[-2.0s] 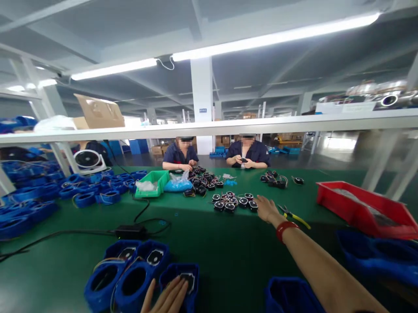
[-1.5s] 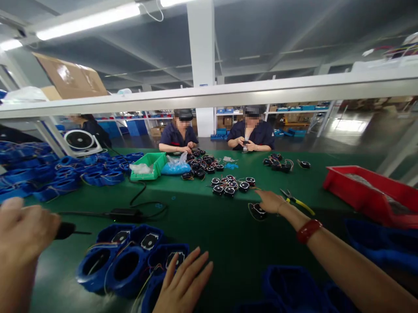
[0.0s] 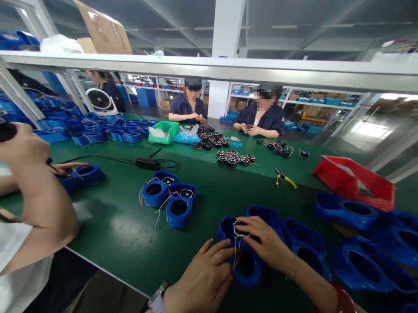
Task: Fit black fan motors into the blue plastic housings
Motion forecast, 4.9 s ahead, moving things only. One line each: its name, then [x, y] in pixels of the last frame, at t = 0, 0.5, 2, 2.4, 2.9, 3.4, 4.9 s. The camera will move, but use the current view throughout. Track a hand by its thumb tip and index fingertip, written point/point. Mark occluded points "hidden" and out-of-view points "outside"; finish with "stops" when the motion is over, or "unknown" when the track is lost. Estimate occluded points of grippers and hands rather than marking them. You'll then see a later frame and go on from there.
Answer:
blue plastic housing: [159, 188] [159, 188] [159, 188] [159, 188] [156, 187] [129, 187] [122, 184]
blue plastic housing: [180, 204] [180, 204] [180, 204] [180, 204] [181, 203] [155, 193] [151, 188]
blue plastic housing: [239, 252] [239, 252] [243, 252] [242, 251] [213, 221] [175, 205] [167, 203]
blue plastic housing: [266, 226] [266, 226] [266, 226] [266, 226] [266, 226] [266, 226] [208, 200]
black fan motor with wires: [241, 230] [240, 231] [246, 231] [245, 232] [217, 210] hidden [173, 194]
left hand: [231, 280]/[233, 281] [229, 278]/[232, 279] [243, 277]/[238, 275] [240, 278]/[234, 280] [178, 220]/[172, 193] [144, 204]/[145, 188] [204, 212]/[205, 195]
right hand: [243, 236]/[235, 229] [243, 236]/[234, 231] [251, 234]/[239, 226] [245, 247]/[239, 234] [209, 223]/[215, 208] [166, 203]/[175, 189] unknown

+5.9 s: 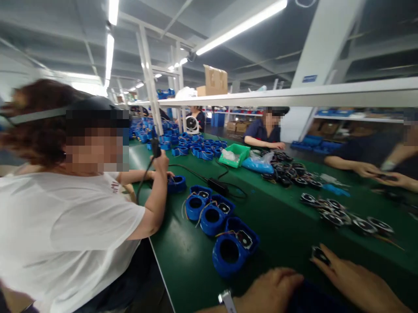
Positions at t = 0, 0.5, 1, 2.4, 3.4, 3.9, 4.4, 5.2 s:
blue plastic housing: [307, 297] outside outside outside [282, 291] [266, 268] stops
black fan motor with wires: hidden [306, 262] [339, 271] outside [291, 278] [278, 258] stops
black fan motor with wires: hidden hidden hidden hidden [335, 221] [335, 221] [348, 243] outside
left hand: outside/[304, 277] [314, 297]/[307, 268] [334, 274]/[331, 289] outside unknown

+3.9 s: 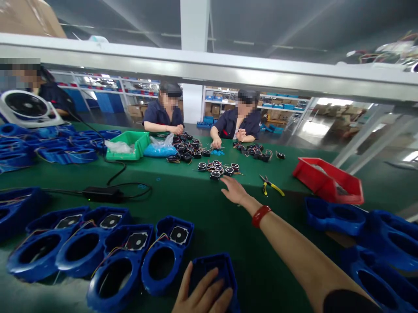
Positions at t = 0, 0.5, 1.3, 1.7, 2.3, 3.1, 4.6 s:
blue plastic housing: [213, 283] [214, 280] outside outside outside outside outside
black fan motor with wires: [215, 175] [222, 187] [264, 250] [262, 251] outside outside [250, 284]
left hand: [223, 304]/[231, 290] [223, 302]/[231, 291] outside [265, 287]/[260, 260] outside outside outside/[194, 288]
right hand: [222, 190]/[221, 179] [219, 198]/[218, 185] [280, 259]/[259, 233] [265, 255]/[253, 236] outside outside outside/[243, 289]

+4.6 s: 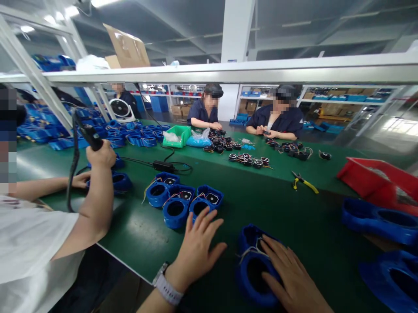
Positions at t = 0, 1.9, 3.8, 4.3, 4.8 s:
blue plastic housing: [206, 203] [183, 195] stops
blue plastic housing: [258, 265] [206, 210] stops
blue plastic housing: [392, 280] [259, 230] hidden hidden hidden
blue plastic housing: hidden outside [290, 255] stops
black fan motor with wires: [212, 198] [192, 188] stops
black fan motor with wires: [265, 244] [213, 200] stops
black fan motor with wires: hidden hidden hidden [255, 163] [265, 195]
left hand: [219, 244]/[223, 222] [284, 280]/[283, 246] unknown
right hand: [260, 270]/[258, 244] outside [270, 175]/[268, 173] [254, 168]/[255, 166] [276, 203]/[272, 203]

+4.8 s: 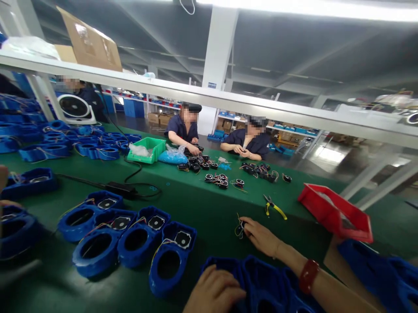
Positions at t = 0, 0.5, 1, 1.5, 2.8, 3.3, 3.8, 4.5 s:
blue plastic housing: hidden outside outside outside hidden hidden [226, 295] [226, 295]
black fan motor with wires: [241, 228] [237, 248] [232, 274] [236, 274] hidden hidden [227, 280] [227, 280]
black fan motor with wires: hidden hidden hidden hidden [234, 182] [227, 190] [237, 221] [256, 227]
right hand: [252, 236]/[248, 238] [249, 265]/[246, 266] [240, 288]/[225, 272] [239, 286]/[228, 268] [230, 200]/[228, 190] [227, 192]/[228, 188] [241, 223]/[231, 214] [253, 231]/[246, 223]

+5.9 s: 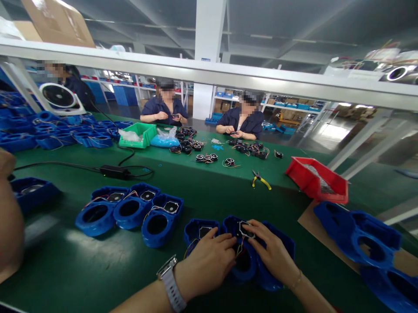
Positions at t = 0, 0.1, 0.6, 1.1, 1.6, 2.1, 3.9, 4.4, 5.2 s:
blue plastic housing: [199, 238] [199, 238] [199, 238] [199, 238] [200, 242] [182, 227] [168, 222] stops
blue plastic housing: [240, 250] [240, 249] [240, 248] [241, 249] [241, 251] [215, 241] [199, 221] stops
blue plastic housing: [275, 261] [275, 261] [275, 261] [275, 261] [275, 261] [275, 261] [275, 261] [275, 261] [236, 240]
black fan motor with wires: [205, 232] [205, 232] [205, 232] [205, 232] [206, 234] [188, 215] [175, 208] stops
black fan motor with wires: [246, 230] [246, 230] [244, 229] [243, 231] [242, 235] [219, 225] [205, 213] stops
black fan motor with wires: [229, 162] [229, 162] [229, 162] [229, 162] [229, 162] [229, 162] [237, 179] [242, 204] [238, 223]
left hand: [237, 261]/[237, 256] [238, 262]/[237, 257] [239, 262]/[236, 257] [240, 264]/[236, 259] [238, 286]/[237, 255] [192, 254]/[204, 224] [209, 216]/[212, 196] [230, 214]/[232, 220] [232, 261]/[232, 252]
right hand: [251, 237]/[242, 227] [251, 237]/[241, 228] [250, 237]/[241, 226] [250, 239]/[240, 229] [241, 258]/[235, 234] [224, 240]/[221, 218] [236, 182]/[234, 173] [244, 210]/[238, 195] [239, 228]/[232, 220]

